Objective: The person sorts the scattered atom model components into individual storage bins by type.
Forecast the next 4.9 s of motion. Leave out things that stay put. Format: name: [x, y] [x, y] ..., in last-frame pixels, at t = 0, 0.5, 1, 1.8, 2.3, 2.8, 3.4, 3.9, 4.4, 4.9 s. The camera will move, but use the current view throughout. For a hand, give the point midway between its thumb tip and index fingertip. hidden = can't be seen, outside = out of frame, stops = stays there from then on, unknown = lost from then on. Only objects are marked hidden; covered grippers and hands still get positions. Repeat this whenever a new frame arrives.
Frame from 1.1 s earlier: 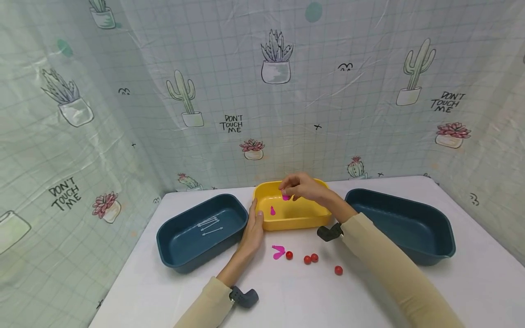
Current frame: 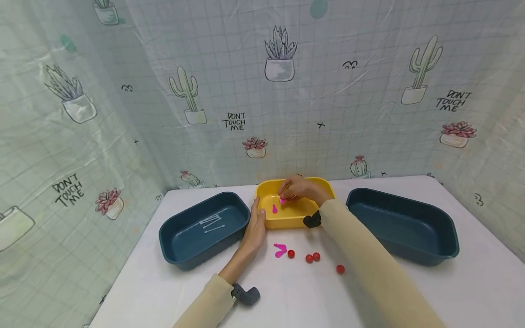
right hand: [279, 196] [279, 202] [280, 204] [280, 205] [280, 205] [283, 200] [282, 196] [284, 212] [281, 225] [277, 237]

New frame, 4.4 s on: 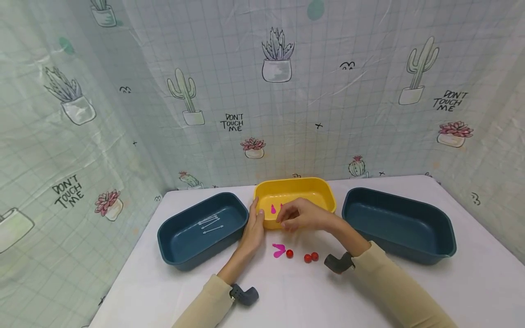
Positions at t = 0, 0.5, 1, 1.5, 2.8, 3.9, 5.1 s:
pink teardrop-shaped model piece: [280, 247] [280, 247] [280, 247] [278, 247] [277, 247] [280, 244] [286, 224]
right hand: [279, 225] [275, 237] [275, 245] [274, 248] [273, 250] [275, 246] [279, 220]

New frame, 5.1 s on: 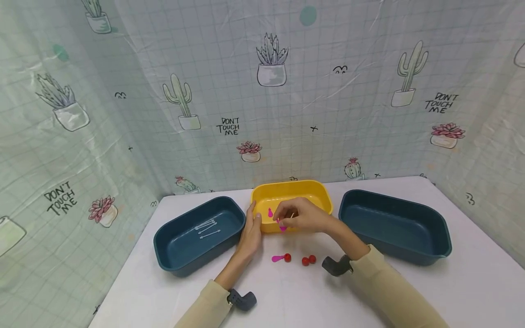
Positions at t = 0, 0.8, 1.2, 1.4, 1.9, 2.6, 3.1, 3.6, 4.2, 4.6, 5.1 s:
pink teardrop-shaped model piece: [283, 227] [286, 196] [285, 192] [284, 189] [284, 191] [288, 205] [289, 210] stops
right hand: [276, 223] [281, 191] [279, 186] [279, 184] [281, 186] [284, 200] [285, 205] [285, 207] [284, 207] [285, 205] [283, 201]

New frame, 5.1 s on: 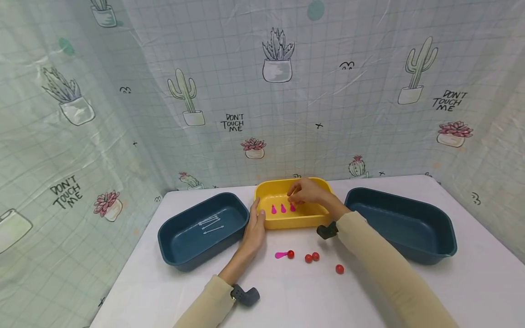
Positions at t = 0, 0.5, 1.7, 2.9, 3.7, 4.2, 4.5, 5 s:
right hand: [287, 198] [284, 201] [277, 243] [279, 256] [281, 255] [281, 251] [282, 249] [282, 243]

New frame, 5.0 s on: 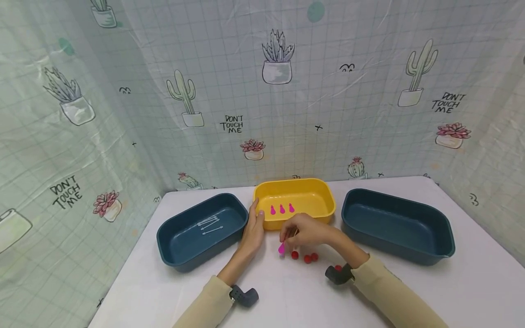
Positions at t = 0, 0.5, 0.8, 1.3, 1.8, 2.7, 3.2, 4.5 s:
pink teardrop-shaped model piece: [282, 249] [284, 240] [287, 233] [290, 222] [294, 214] [302, 194] [302, 191] [301, 206]
right hand: [282, 245] [284, 236] [285, 230] [288, 221] [293, 211] [298, 189] [298, 187] [297, 201]

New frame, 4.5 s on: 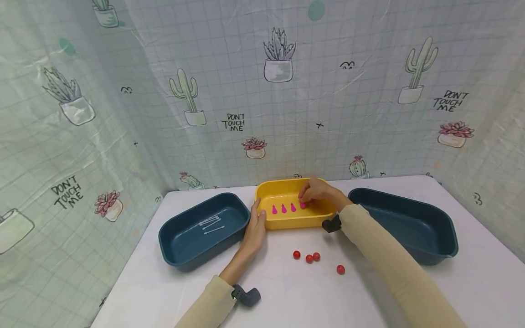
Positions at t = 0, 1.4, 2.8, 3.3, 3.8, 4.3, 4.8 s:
right hand: [299, 201] [299, 204] [298, 194] [310, 194] [334, 196] [361, 194] [392, 189]

